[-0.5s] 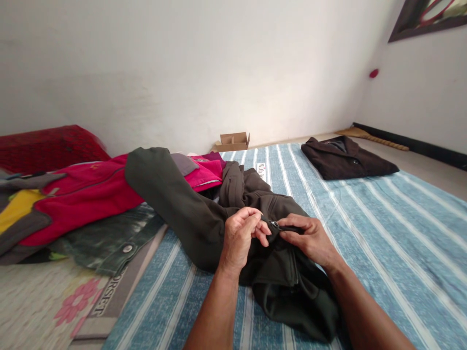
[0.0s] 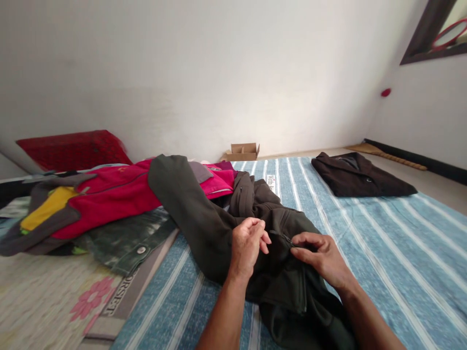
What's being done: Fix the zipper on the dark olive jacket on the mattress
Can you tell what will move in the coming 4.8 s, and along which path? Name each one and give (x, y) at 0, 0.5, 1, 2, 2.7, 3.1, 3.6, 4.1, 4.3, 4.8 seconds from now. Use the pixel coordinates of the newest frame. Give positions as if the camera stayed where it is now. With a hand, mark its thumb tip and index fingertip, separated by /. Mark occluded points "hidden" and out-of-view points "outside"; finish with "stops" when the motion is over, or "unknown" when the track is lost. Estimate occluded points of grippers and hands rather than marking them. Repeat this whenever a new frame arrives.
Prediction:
dark olive jacket: (232, 245) (231, 247) (232, 250) (235, 241) (237, 240) (241, 237) (240, 235) (242, 235) (249, 245) (256, 247)
left hand: (265, 221)/(266, 228) (272, 231)/(273, 239) (245, 220)/(250, 219) (242, 210)/(247, 205) (245, 204)/(249, 204) (239, 195)/(242, 190) (244, 194)/(242, 187) (253, 200)/(254, 200) (268, 225)/(266, 226) (276, 232)/(277, 238)
right hand: (291, 250)/(291, 248) (294, 244)/(297, 245) (298, 241)/(299, 240) (295, 242)/(295, 243) (294, 242)/(296, 244) (294, 242)/(295, 242) (293, 242)/(295, 244) (291, 240)/(287, 232) (285, 244)/(283, 233) (278, 244)/(275, 241)

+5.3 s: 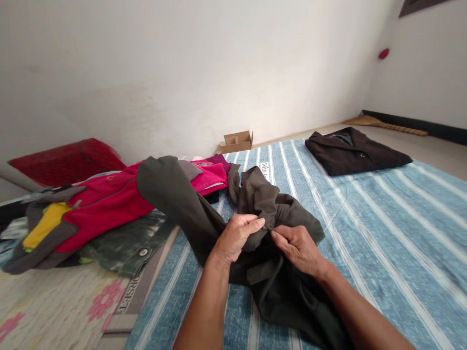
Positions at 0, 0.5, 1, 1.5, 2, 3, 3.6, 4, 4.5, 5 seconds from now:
left hand: (267, 220)/(259, 233) (271, 214)/(265, 227) (280, 217)/(262, 229) (278, 218)/(273, 217) (273, 228)/(277, 234) (270, 224)/(276, 230) (272, 226)/(277, 228) (274, 225)/(281, 225) (279, 217)/(287, 215) (280, 218)/(284, 215)
right hand: (273, 234)/(285, 249) (274, 229)/(280, 246) (277, 230)/(281, 239) (280, 227)/(284, 237) (279, 230)/(283, 239) (279, 229)/(281, 236) (280, 228)/(283, 237) (279, 225)/(283, 228) (286, 226)/(282, 228) (288, 219)/(287, 225)

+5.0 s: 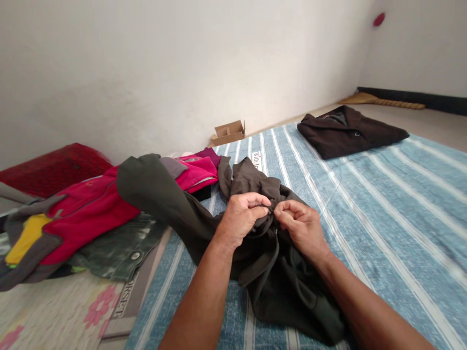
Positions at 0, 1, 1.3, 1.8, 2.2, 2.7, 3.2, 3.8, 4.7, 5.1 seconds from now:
left hand: (268, 211)/(272, 207) (267, 208)/(270, 202) (268, 210)/(269, 203) (268, 212)/(270, 206) (268, 213)/(271, 209) (271, 210)/(270, 206) (279, 203)/(271, 210) (280, 200)/(276, 205) (266, 223)/(269, 213) (266, 223)/(269, 212)
right hand: (276, 211)/(276, 217) (278, 220)/(274, 227) (274, 222)/(269, 221) (274, 215)/(273, 221) (273, 213)/(275, 219) (272, 217)/(273, 222) (277, 220)/(272, 222) (281, 220)/(277, 225) (273, 220)/(274, 225) (273, 217)/(274, 223)

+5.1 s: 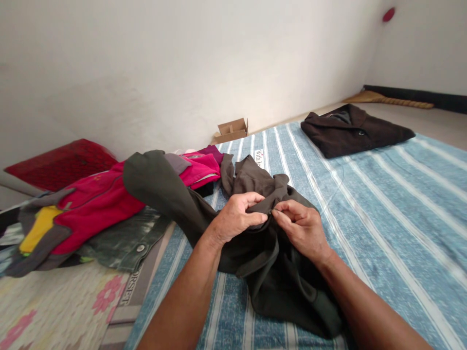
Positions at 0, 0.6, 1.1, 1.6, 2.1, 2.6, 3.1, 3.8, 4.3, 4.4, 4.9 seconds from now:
left hand: (267, 219)/(270, 208) (265, 212)/(263, 199) (266, 210)/(264, 198) (266, 214)/(264, 200) stops
right hand: (274, 213)/(275, 219) (269, 219)/(273, 221) (265, 222)/(273, 212) (266, 223)/(268, 208) (266, 223)/(271, 212) (273, 212)/(273, 217) (275, 208)/(272, 213) stops

